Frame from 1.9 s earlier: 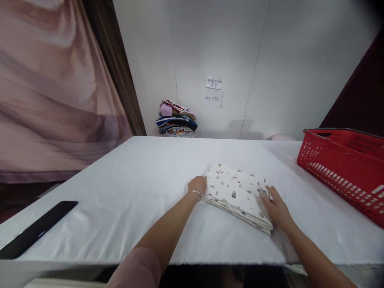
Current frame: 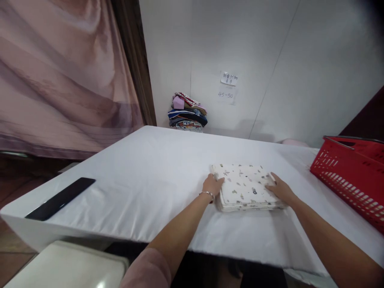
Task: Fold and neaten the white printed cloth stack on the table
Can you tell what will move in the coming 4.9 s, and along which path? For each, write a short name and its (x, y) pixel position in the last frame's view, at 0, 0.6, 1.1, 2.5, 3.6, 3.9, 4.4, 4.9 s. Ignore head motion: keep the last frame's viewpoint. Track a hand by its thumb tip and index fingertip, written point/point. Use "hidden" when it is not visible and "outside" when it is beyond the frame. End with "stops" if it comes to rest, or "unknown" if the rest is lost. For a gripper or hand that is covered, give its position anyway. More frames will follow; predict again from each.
left hand: (223, 179)/(214, 177) (225, 197)/(224, 195) (225, 205)/(222, 199) unknown

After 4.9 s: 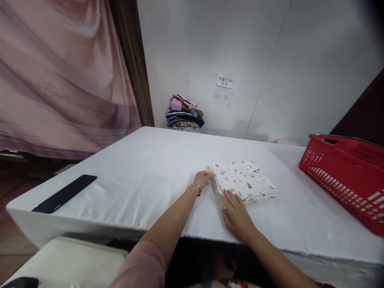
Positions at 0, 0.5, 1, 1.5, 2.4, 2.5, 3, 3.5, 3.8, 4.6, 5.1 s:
folded white printed cloth stack: (242, 182) (241, 183) (241, 183) (240, 181) (233, 181) stops
left hand: (212, 175)/(211, 179) (215, 177)/(214, 182) (217, 177)/(214, 183) (217, 177)/(214, 183) (211, 169)/(204, 163) (213, 172)/(207, 165) (215, 183)/(213, 175) (228, 195)/(229, 193) stops
right hand: (228, 211)/(219, 195) (225, 212)/(217, 200) (225, 213)/(218, 201) (246, 193)/(240, 183) (268, 189)/(272, 198) (267, 190)/(272, 199) (264, 193)/(270, 199) (265, 198)/(261, 197) (263, 198)/(263, 201) (267, 200)/(264, 199) (265, 202)/(260, 199)

